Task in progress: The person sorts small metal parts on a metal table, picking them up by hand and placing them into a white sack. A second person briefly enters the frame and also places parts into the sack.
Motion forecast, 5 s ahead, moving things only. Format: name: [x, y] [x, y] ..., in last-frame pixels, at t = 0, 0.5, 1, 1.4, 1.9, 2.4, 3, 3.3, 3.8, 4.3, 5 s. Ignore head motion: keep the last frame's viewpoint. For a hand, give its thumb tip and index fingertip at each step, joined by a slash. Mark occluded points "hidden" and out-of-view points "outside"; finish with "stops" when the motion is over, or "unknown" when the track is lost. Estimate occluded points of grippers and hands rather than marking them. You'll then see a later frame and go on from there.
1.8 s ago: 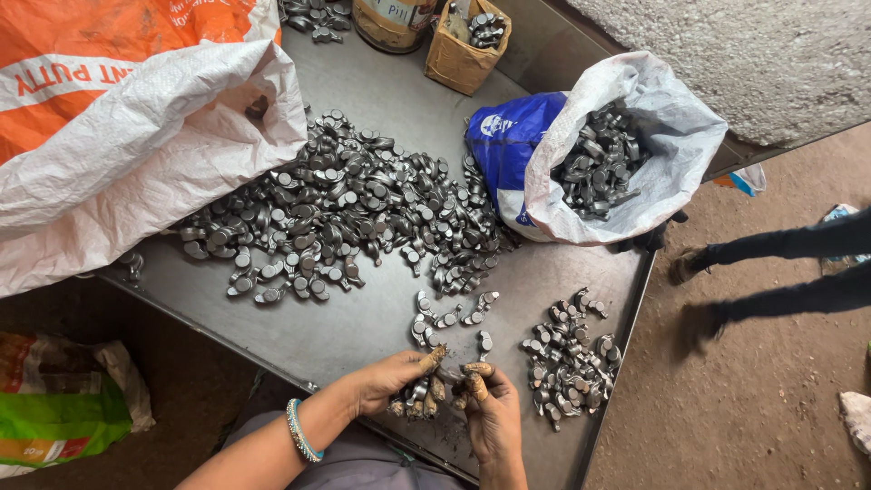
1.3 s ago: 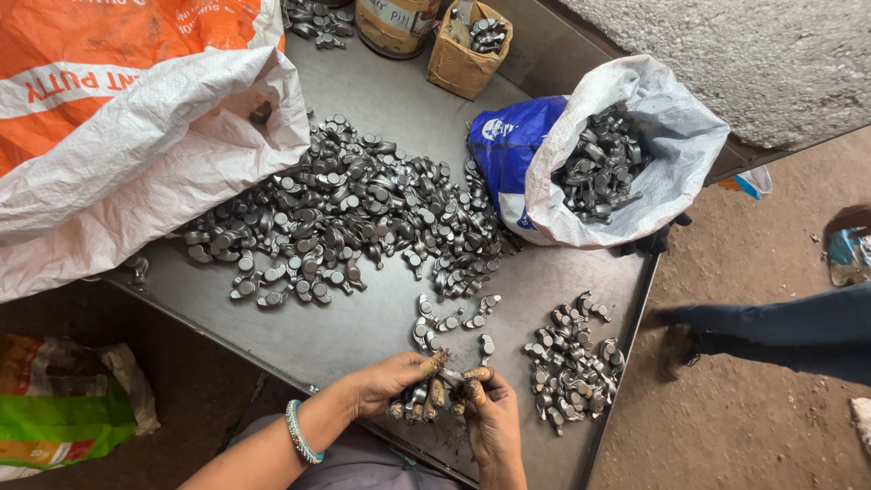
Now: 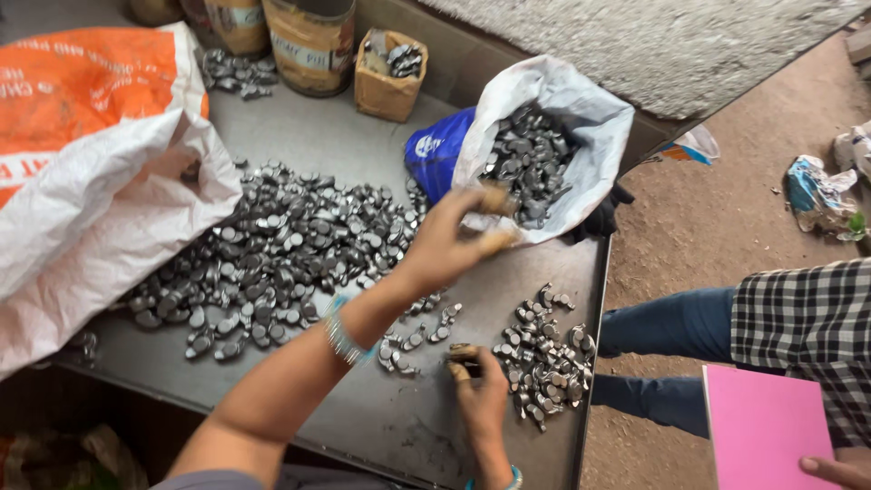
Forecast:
handful of small metal parts: [464, 365] [420, 376] [413, 399] [387, 388] [408, 377] [419, 369] [406, 390] [404, 391] [380, 374] [404, 366] [407, 388]
left hand: [515, 236]/[506, 210] [421, 380]/[414, 362] [416, 373]/[412, 380] [397, 352]/[403, 360] [395, 383]/[368, 327] [398, 358]/[385, 323] [422, 364]/[417, 372] [418, 357]/[423, 371] [394, 342]/[403, 346] [422, 380]/[407, 349] [417, 360]/[427, 374]
right hand: [451, 361]/[456, 350] [440, 379]/[448, 362] [436, 384]/[432, 370] [423, 377]/[420, 349] [426, 379]/[429, 348] [435, 382]/[442, 351] [435, 383]/[432, 362] [439, 379]/[434, 366] [433, 333]/[455, 320] [440, 363]/[445, 344] [447, 363]/[441, 354]

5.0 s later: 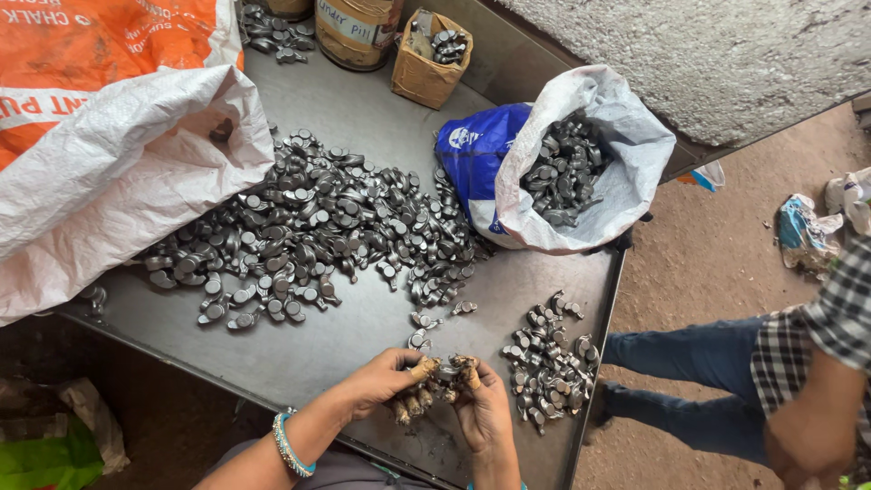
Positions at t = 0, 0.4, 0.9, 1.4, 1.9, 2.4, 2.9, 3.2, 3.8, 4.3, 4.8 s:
handful of small metal parts: [429, 382] [430, 384] [413, 344] [427, 364] [439, 383] [427, 393] [434, 410] [434, 413] [425, 388] [415, 388] [433, 395]
left hand: [447, 357]/[453, 372] [448, 352]/[457, 372] [448, 363]/[438, 309] [523, 338]/[524, 316] [481, 367]/[475, 335] [454, 381]/[448, 375] [456, 381]/[466, 392] [457, 381]/[471, 397] [436, 345]/[455, 365] [443, 360]/[447, 349] [466, 372]/[469, 366]
right hand: [468, 362]/[461, 352] [471, 359]/[468, 354] [551, 348]/[568, 344] [551, 373]/[553, 343] [471, 379]/[474, 367] [456, 380]/[462, 368] [467, 382]/[462, 373] [468, 379]/[463, 374] [439, 400]/[460, 371] [465, 392]/[470, 363] [486, 393]/[475, 373]

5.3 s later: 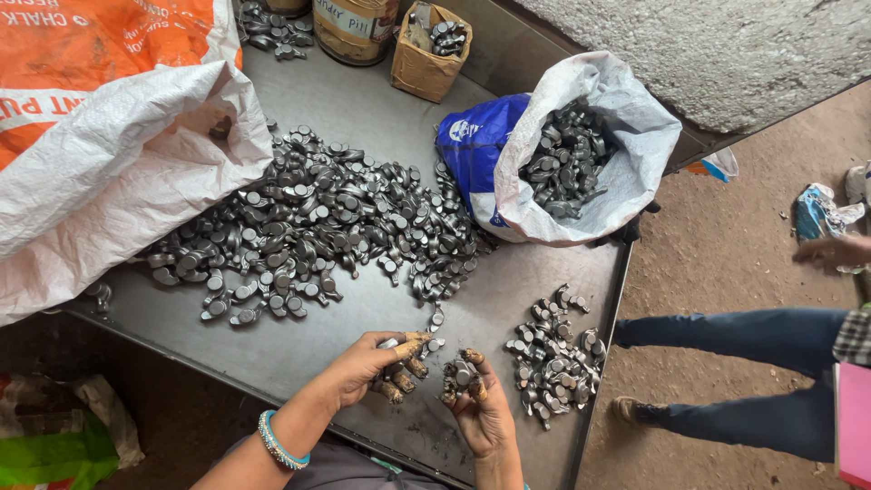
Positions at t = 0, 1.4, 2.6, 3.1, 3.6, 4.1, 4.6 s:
handful of small metal parts: [399, 367] [417, 371] [431, 363] [444, 377] [447, 386] [473, 363] [639, 189]
left hand: [427, 336]/[441, 330] [425, 323]/[443, 342] [452, 362]/[449, 341] [460, 351]/[462, 349] [468, 352]/[481, 362] [497, 314]/[514, 324] [712, 130]/[699, 142]
right hand: [473, 372]/[471, 348] [417, 375]/[438, 352] [461, 357]/[468, 344] [479, 355]/[473, 345] [482, 357]/[471, 351] [502, 352]/[508, 337] [475, 372]/[465, 360]

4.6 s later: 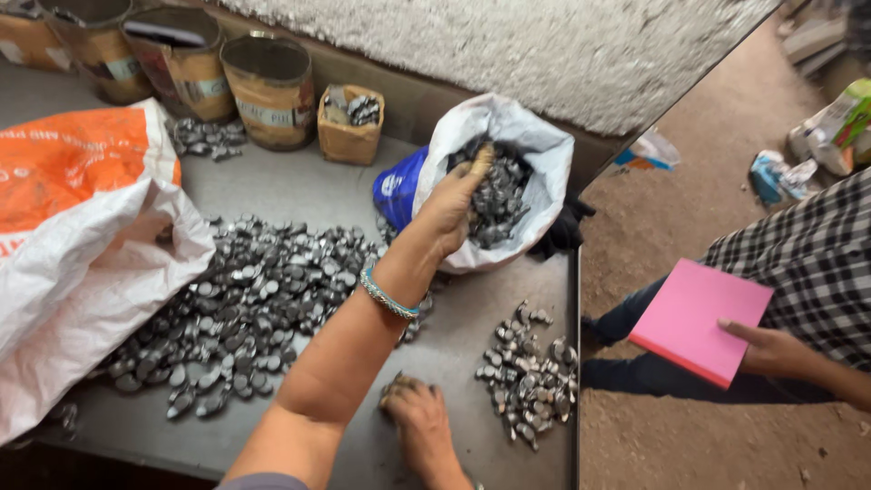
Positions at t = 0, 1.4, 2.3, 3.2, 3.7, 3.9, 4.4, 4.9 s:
handful of small metal parts: hidden [384, 412] hidden hidden [391, 430] [383, 434] [392, 414] [388, 418]
large pile of small metal parts: [252, 306] [252, 306] [281, 257] [277, 293] [247, 304] stops
left hand: [501, 131]/[513, 143] [384, 386]/[394, 400] [436, 220]/[400, 155] [370, 347]/[353, 312] [356, 374]/[343, 333] [354, 371]/[339, 333] [388, 423]/[385, 389] [378, 398]/[376, 392]
right hand: [386, 398]/[373, 388] [402, 395]/[398, 387] [394, 234]/[424, 217] [411, 395]/[425, 367] [387, 450]/[386, 424] [384, 441]/[372, 430] [419, 408]/[422, 392] [416, 409]/[415, 395]

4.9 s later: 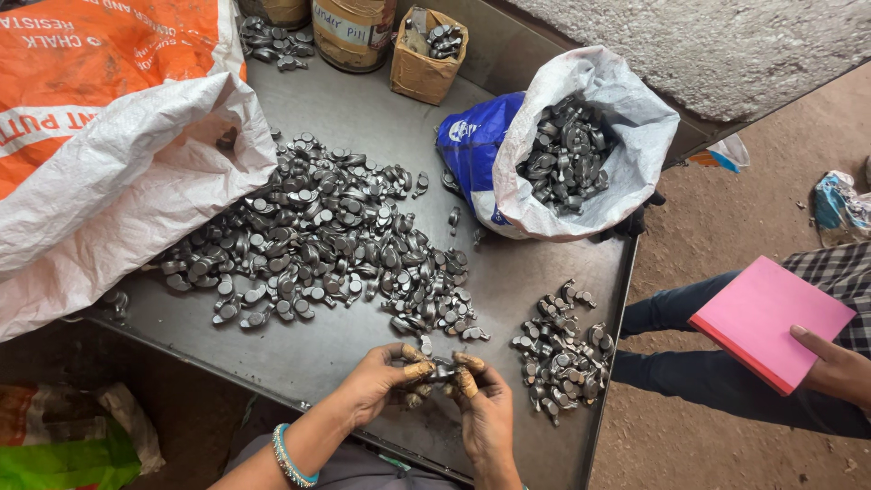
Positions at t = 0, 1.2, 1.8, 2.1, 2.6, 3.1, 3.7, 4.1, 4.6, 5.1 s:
handful of small metal parts: [438, 374] hidden hidden hidden [473, 368] [474, 380] [470, 390] [463, 384] [455, 378] [447, 342]
large pile of small metal parts: [318, 237] [446, 157] [386, 148] [273, 237] [369, 244] stops
left hand: [439, 355]/[435, 348] [558, 170]/[525, 96] [485, 207]/[490, 179] [484, 273]/[476, 241] [428, 316]/[430, 288] [484, 373]/[485, 355] [481, 362]/[485, 369] [476, 356]/[479, 368] [452, 336]/[463, 357] [446, 341]/[451, 307]
right hand: [463, 370]/[462, 356] [500, 194]/[535, 157] [422, 195]/[432, 168] [426, 283]/[416, 257] [462, 385]/[474, 355] [473, 386]/[493, 361] [497, 375]/[495, 365] [491, 364]/[489, 356] [479, 372]/[484, 364] [453, 354]/[471, 333]

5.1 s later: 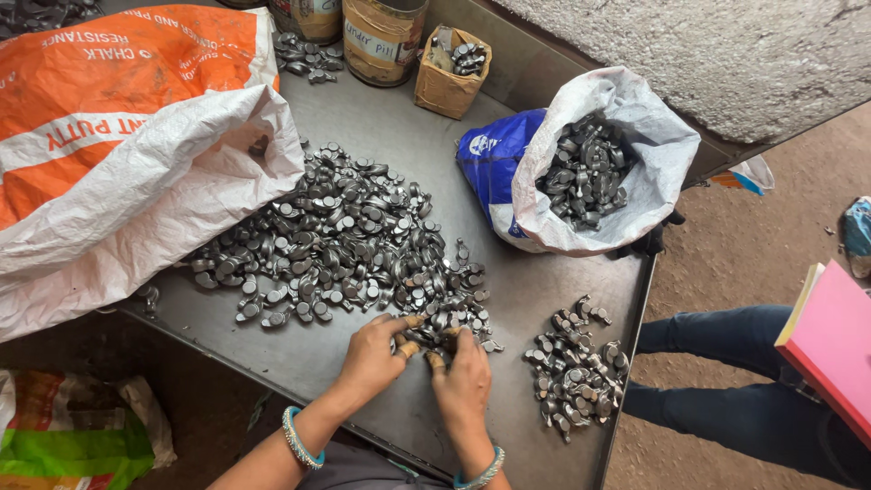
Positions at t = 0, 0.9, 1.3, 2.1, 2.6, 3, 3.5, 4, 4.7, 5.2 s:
handful of small metal parts: [427, 340] [453, 378] [448, 388] [424, 362] [486, 387] [485, 386] [461, 398] [457, 402] [447, 393] [504, 385]
left hand: [423, 338]/[430, 305] [466, 383]/[452, 380] [457, 368]/[454, 379] [422, 361]/[417, 339] [451, 366]/[449, 349] [457, 374]/[448, 364] [482, 392]/[467, 396] [475, 377]/[488, 384] [474, 329]/[487, 344] [526, 344]/[535, 360]
right hand: [435, 354]/[453, 335] [476, 379]/[485, 358] [474, 381]/[470, 365] [449, 376]/[448, 347] [502, 395]/[511, 364] [499, 398]/[520, 360] [480, 394]/[487, 371] [487, 386]/[485, 378] [464, 396]/[483, 380] [505, 402]/[504, 390]

